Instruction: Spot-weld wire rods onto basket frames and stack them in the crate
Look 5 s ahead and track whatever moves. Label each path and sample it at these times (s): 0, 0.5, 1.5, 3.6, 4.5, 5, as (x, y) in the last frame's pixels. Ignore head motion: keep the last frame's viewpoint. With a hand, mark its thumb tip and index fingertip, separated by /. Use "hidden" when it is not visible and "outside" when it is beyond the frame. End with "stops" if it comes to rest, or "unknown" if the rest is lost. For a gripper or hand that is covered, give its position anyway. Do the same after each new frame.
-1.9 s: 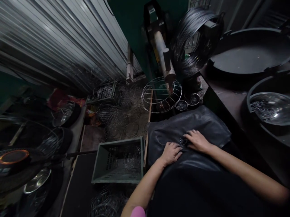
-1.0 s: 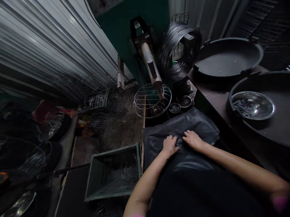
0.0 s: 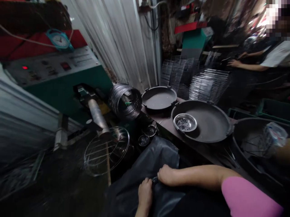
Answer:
left hand: (150, 182)/(153, 182) (151, 181)/(151, 171) (146, 174)/(146, 175) (87, 156)/(90, 159) unknown

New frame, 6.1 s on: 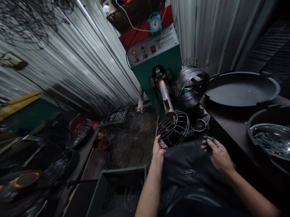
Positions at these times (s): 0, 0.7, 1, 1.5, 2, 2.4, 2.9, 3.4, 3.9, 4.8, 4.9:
round wire basket frame: (173, 128) (167, 123) (167, 122) (166, 122) (165, 120) (166, 122) (166, 122) (168, 123) (166, 125) (166, 122) (166, 121)
left hand: (160, 135)/(160, 142) (158, 130)/(154, 133) (157, 127)/(153, 130) (157, 127)/(153, 130) (156, 123)/(154, 128) (157, 123)/(155, 128) (157, 124)/(156, 129) (154, 120)/(152, 124) (153, 124)/(150, 129) (155, 124)/(153, 128) (155, 123)/(152, 127)
right hand: (207, 139)/(205, 138) (178, 136)/(176, 136) (176, 135)/(173, 135) (175, 131)/(175, 131) (175, 128)/(175, 128) (174, 127)/(175, 128) (199, 139)/(196, 138) (207, 151)/(204, 147) (209, 150)/(207, 149) (176, 132)/(175, 132) (176, 132)/(175, 132)

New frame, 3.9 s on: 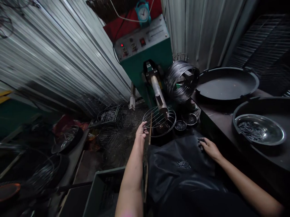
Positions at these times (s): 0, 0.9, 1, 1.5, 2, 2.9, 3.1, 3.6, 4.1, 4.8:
round wire basket frame: (159, 121) (160, 118) (160, 117) (160, 116) (160, 116) (160, 116) (161, 115) (162, 116) (161, 115) (163, 117)
left hand: (147, 121)/(144, 126) (149, 120)/(147, 124) (149, 120)/(146, 124) (149, 119)/(146, 124) (149, 118)/(147, 124) (150, 119)/(148, 124) (150, 118)/(148, 123) (151, 118)/(149, 123) (151, 117)/(150, 122) (150, 117)/(147, 119)
right hand: (200, 142)/(198, 140) (169, 126)/(169, 127) (169, 127)/(168, 127) (169, 124)/(169, 124) (169, 122)/(168, 123) (168, 125)/(167, 125) (169, 126)/(167, 126) (168, 125)/(168, 125) (169, 122)/(168, 123) (193, 137)/(191, 137)

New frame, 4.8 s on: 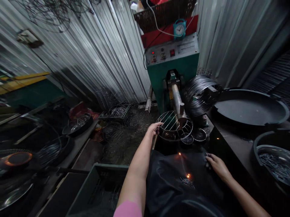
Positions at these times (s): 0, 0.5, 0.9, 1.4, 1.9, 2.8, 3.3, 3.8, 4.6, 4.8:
bunch of short wire rods: (187, 182) (187, 182) (187, 182) (187, 182) (187, 182) (185, 178) (187, 176) (191, 178) (194, 180) (190, 181)
left hand: (163, 122)/(159, 124) (163, 126)/(159, 128) (164, 124)/(159, 125) (165, 123)/(162, 126) (152, 131)/(157, 133) (151, 151)/(152, 152) (151, 152)/(152, 151) (152, 152)/(151, 151) (190, 159)/(195, 159) (187, 158)/(191, 156)
right hand: (205, 154)/(202, 154) (179, 137)/(176, 136) (182, 134)/(179, 135) (182, 132)/(181, 134) (207, 152)/(204, 148) (192, 177)/(189, 178) (191, 178)/(189, 179) (196, 177)/(197, 178) (192, 174)/(191, 175) (199, 169)/(198, 170)

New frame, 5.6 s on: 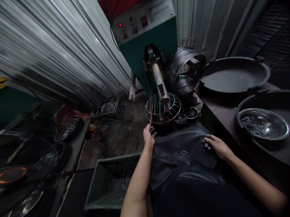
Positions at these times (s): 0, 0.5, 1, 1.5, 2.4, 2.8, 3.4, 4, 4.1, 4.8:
left hand: (149, 125)/(150, 126) (147, 111)/(148, 114) (151, 108)/(150, 112) (150, 109)/(147, 114) (151, 108)/(148, 113) (152, 108)/(149, 113) unknown
right hand: (203, 138)/(202, 137) (207, 142)/(203, 141) (204, 136)/(204, 136) (175, 117)/(174, 117) (169, 115)/(169, 115) (169, 112)/(168, 114) (187, 123)/(185, 121) (194, 131)/(191, 129) (193, 130)/(192, 126) (194, 132)/(192, 132)

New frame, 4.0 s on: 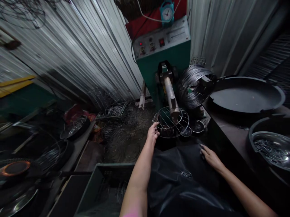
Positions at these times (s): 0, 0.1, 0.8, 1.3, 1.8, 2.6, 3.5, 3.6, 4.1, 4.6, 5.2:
round wire basket frame: (170, 122) (171, 123) (168, 121) (171, 120) (170, 118) (170, 118) (171, 120) (171, 120) (171, 117) stops
right hand: (201, 148)/(198, 145) (201, 147)/(199, 143) (201, 149)/(199, 149) (184, 134)/(182, 133) (178, 132)/(176, 131) (178, 129)/(176, 129) (187, 132)/(185, 131) (195, 139)/(192, 138) (175, 131)/(172, 129) (175, 131)/(171, 130) (176, 129)/(174, 129)

